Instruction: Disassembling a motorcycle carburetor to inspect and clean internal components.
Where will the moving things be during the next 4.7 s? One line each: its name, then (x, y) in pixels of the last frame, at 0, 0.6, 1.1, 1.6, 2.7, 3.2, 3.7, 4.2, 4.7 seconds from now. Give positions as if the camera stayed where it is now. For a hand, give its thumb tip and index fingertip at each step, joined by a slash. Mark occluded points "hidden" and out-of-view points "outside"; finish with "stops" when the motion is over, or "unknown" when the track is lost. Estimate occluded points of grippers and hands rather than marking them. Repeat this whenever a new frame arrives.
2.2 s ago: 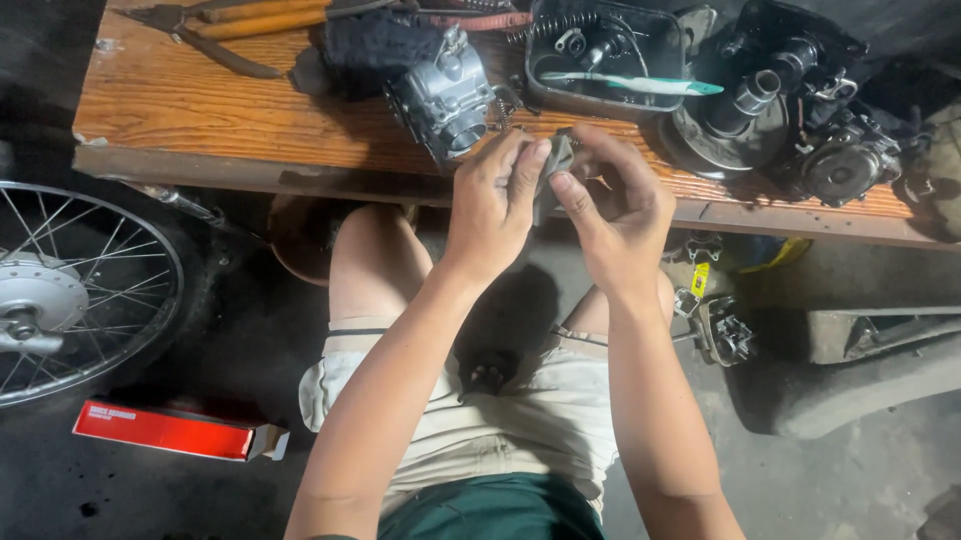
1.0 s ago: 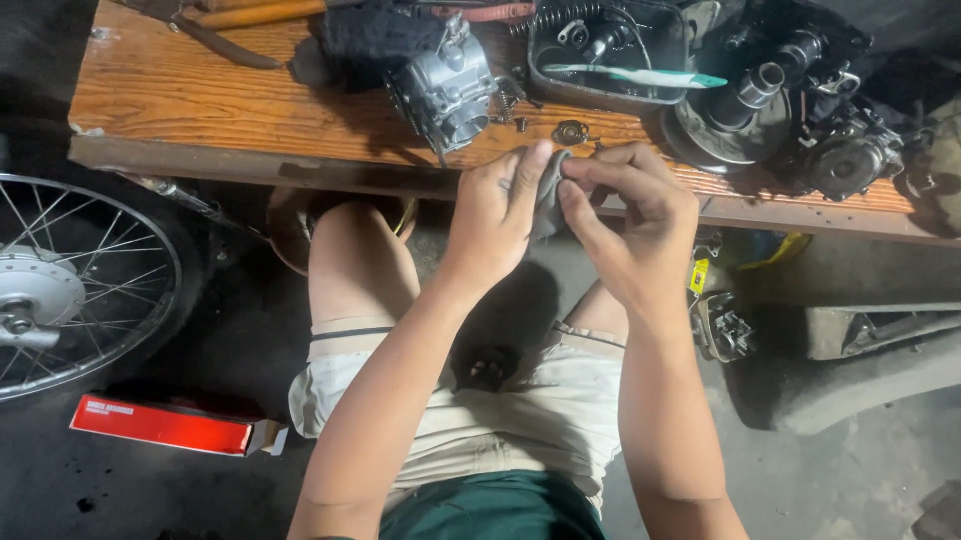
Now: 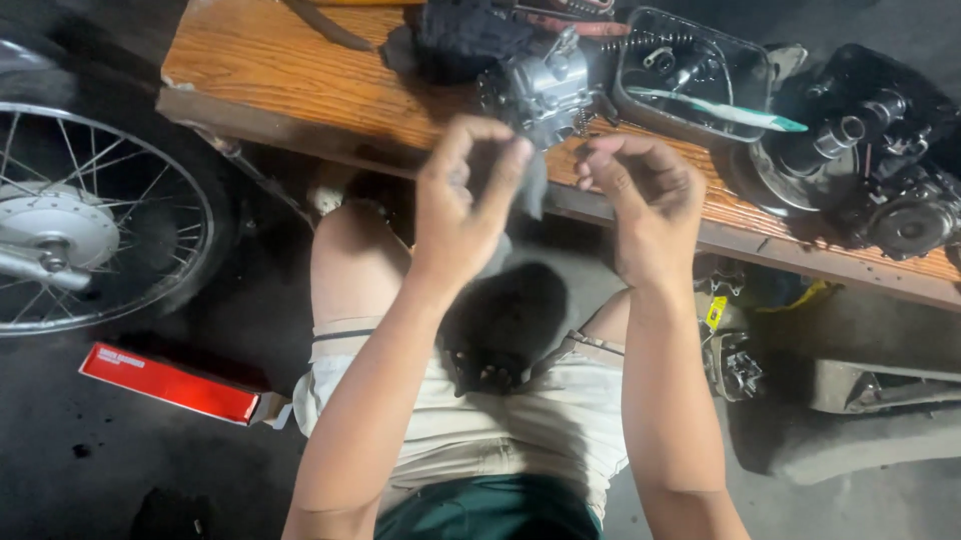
grey cleaning rag: (526, 187) (436, 89) (408, 100) stops
small metal screw: (583, 148) (595, 75) (592, 73) (586, 84) (591, 81) (591, 81) (590, 80) (600, 92) hidden
left hand: (526, 148)/(514, 137) (448, 36)/(435, 7) (580, 112)/(562, 30) (567, 110)/(554, 44) (563, 122)/(554, 46) (569, 119)/(556, 46) (569, 119)/(555, 48) (573, 122)/(559, 50) (579, 118)/(561, 47)
right hand: (588, 152)/(590, 148) (607, 79)/(604, 69) (599, 81)/(599, 67) (587, 90)/(595, 82) (597, 88)/(592, 76) (600, 87)/(592, 76) (595, 86)/(598, 78) (584, 103)/(614, 102) (803, 201)/(761, 209)

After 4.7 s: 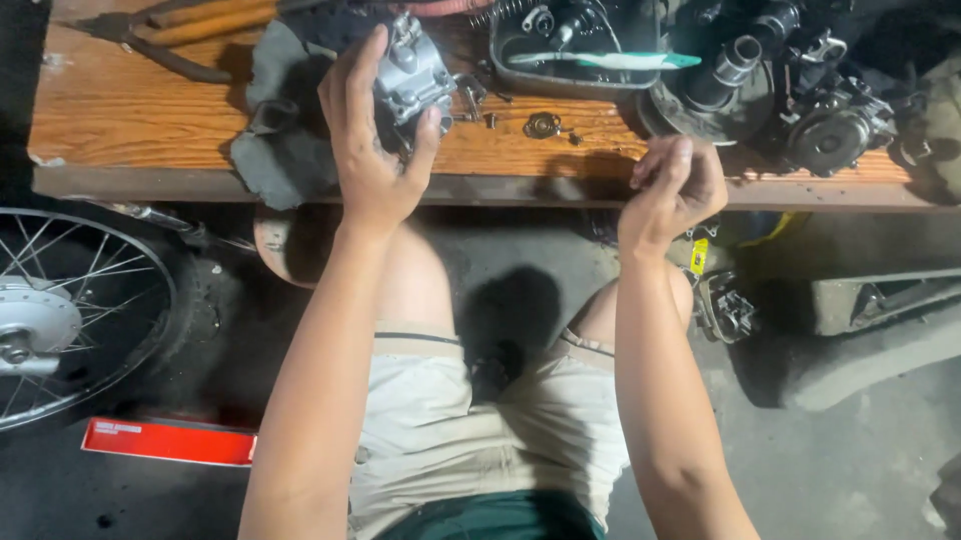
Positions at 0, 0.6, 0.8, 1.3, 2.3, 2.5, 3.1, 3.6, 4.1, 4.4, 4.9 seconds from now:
silver carburetor body: (411, 83) (406, 79) (383, 71) (379, 69) (387, 79) stops
left hand: (433, 112)/(380, 45) (433, 111)/(374, 55) (413, 97)/(345, 53) (410, 97)/(336, 49) (421, 107)/(354, 54) (414, 105)/(357, 53) stops
right hand: (687, 146)/(654, 161) (644, 136)/(625, 149) (643, 134)/(625, 148) (633, 133)/(616, 145) (538, 132)/(525, 120) (520, 124)/(502, 95) (483, 105)/(480, 91) (500, 121)/(472, 73) (493, 124)/(485, 80) (515, 158)/(476, 109) (492, 143)/(469, 108)

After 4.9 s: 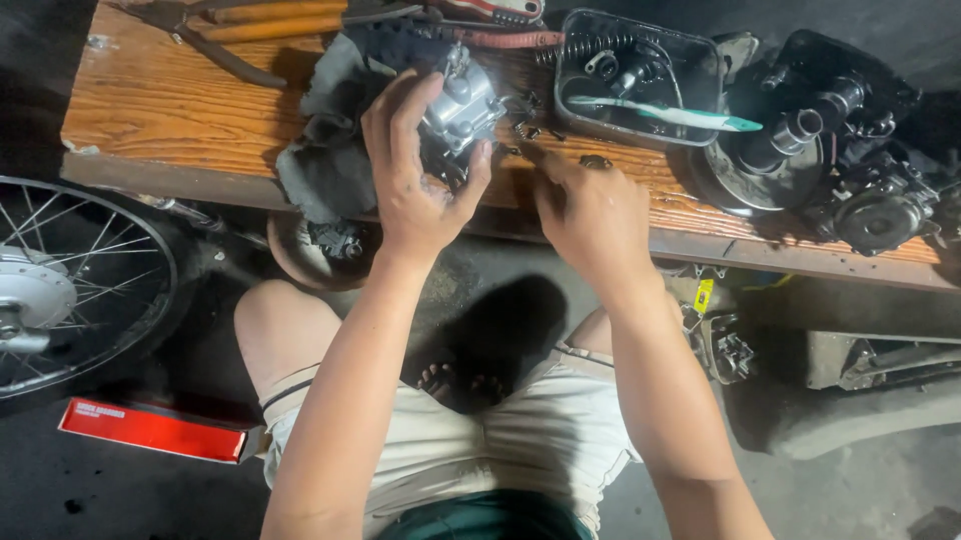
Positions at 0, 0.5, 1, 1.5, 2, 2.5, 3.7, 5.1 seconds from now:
grey cleaning rag: (326, 138) (326, 138) (326, 138) (345, 117) (572, 285) (595, 248) (589, 284) (612, 254)
small brass screw: hidden hidden hidden (607, 195) (620, 224) (630, 251) (636, 235) (622, 234)
left hand: (483, 144)/(438, 85) (485, 143)/(439, 85) (418, 165)/(377, 93) (328, 120)/(310, 96) (599, 286)/(588, 268) (619, 242)/(620, 238) (614, 236)/(635, 212) (611, 242)/(607, 228)
right hand: (548, 181)/(528, 142) (526, 160)/(535, 156) (562, 186)/(556, 184) (620, 192)/(622, 187) (625, 230)/(630, 218) (627, 254)/(633, 247) (622, 234)/(613, 226) (635, 234)/(635, 224)

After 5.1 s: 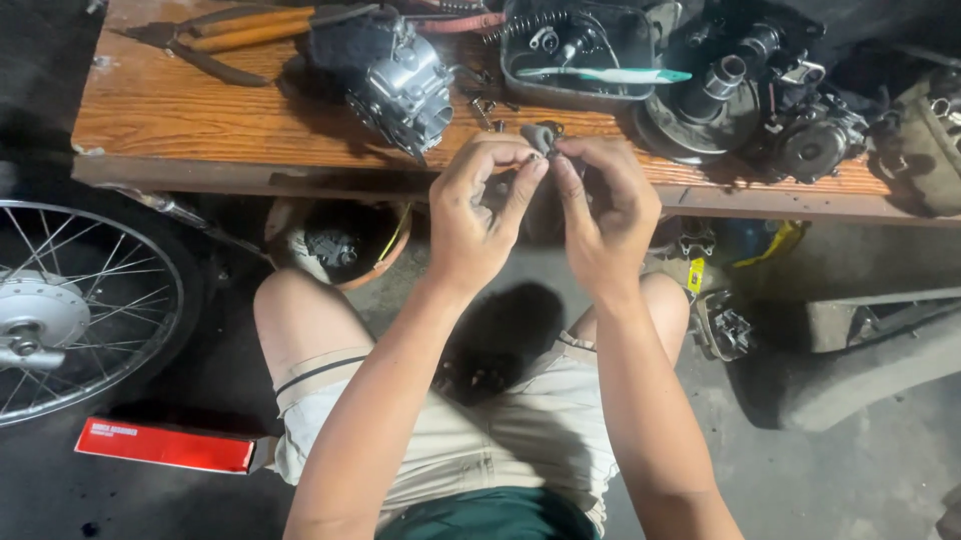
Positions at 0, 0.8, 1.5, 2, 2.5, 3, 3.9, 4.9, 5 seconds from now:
silver carburetor body: (402, 90) (402, 90) (402, 90) (402, 90) (402, 90) (395, 85) (417, 109) (433, 115) (433, 113)
grey cleaning rag: (541, 172) (540, 172) (543, 171) (463, 191) (293, 110) (291, 123) stops
small brass screw: (548, 154) hidden hidden (536, 154) (515, 136) (499, 162) (501, 159) (488, 123) (469, 105)
left hand: (539, 162)/(536, 153) (535, 169)/(552, 160) (553, 187)/(550, 165) (456, 141)/(451, 133) (322, 80)/(303, 63) (399, 122)/(370, 36) (472, 153)/(372, 77) (450, 135)/(391, 57) (451, 131)/(404, 60)
right hand: (561, 155)/(560, 146) (547, 162)/(551, 158) (550, 158)/(556, 151) (548, 148)/(543, 142) (527, 139)/(525, 126) (508, 158)/(506, 166) (511, 153)/(508, 160) (503, 127)/(499, 125) (484, 118)/(480, 108)

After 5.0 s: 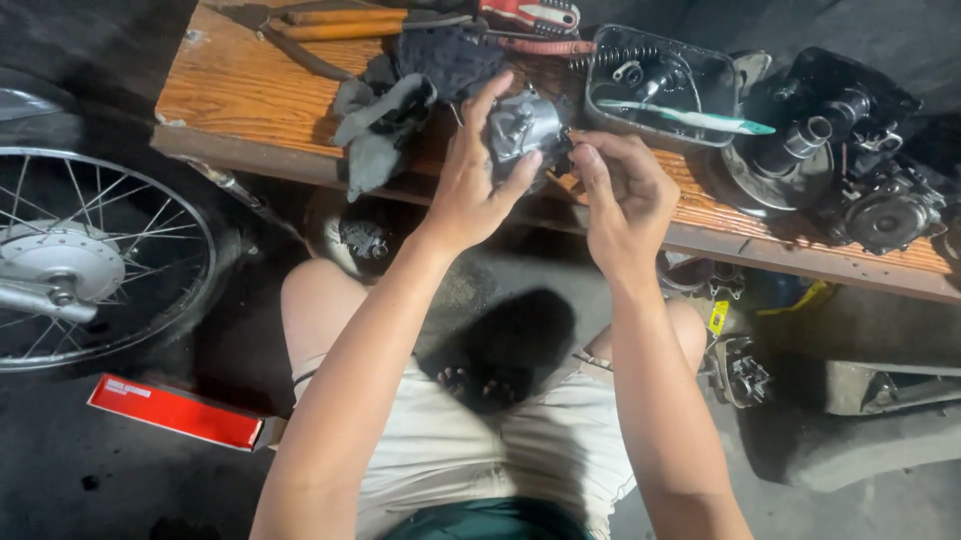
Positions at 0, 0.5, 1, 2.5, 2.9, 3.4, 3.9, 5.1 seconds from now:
left hand: (538, 155)/(507, 80) (542, 155)/(507, 81) (541, 158)/(497, 77) (542, 166)/(495, 80) (545, 167)/(492, 81) (549, 168)/(483, 79) (495, 128)/(480, 81) (497, 110)/(495, 110)
right hand: (582, 150)/(578, 140) (560, 137)/(560, 134) (540, 147)/(554, 145) (550, 140)/(563, 140) (551, 140)/(559, 129) (553, 143)/(564, 124) (553, 127)/(560, 127) (551, 122)/(565, 122)

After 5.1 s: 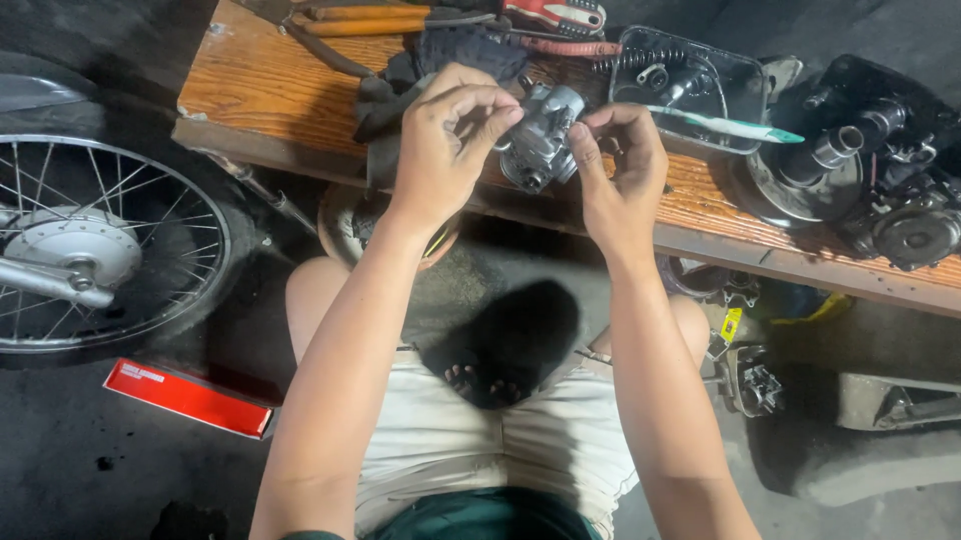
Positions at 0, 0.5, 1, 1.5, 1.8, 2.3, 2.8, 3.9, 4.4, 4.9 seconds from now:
left hand: (521, 112)/(518, 112) (518, 116)/(523, 112) (523, 126)/(528, 119) stops
right hand: (576, 126)/(590, 127) (584, 128)/(586, 126) (585, 121)/(597, 132) stops

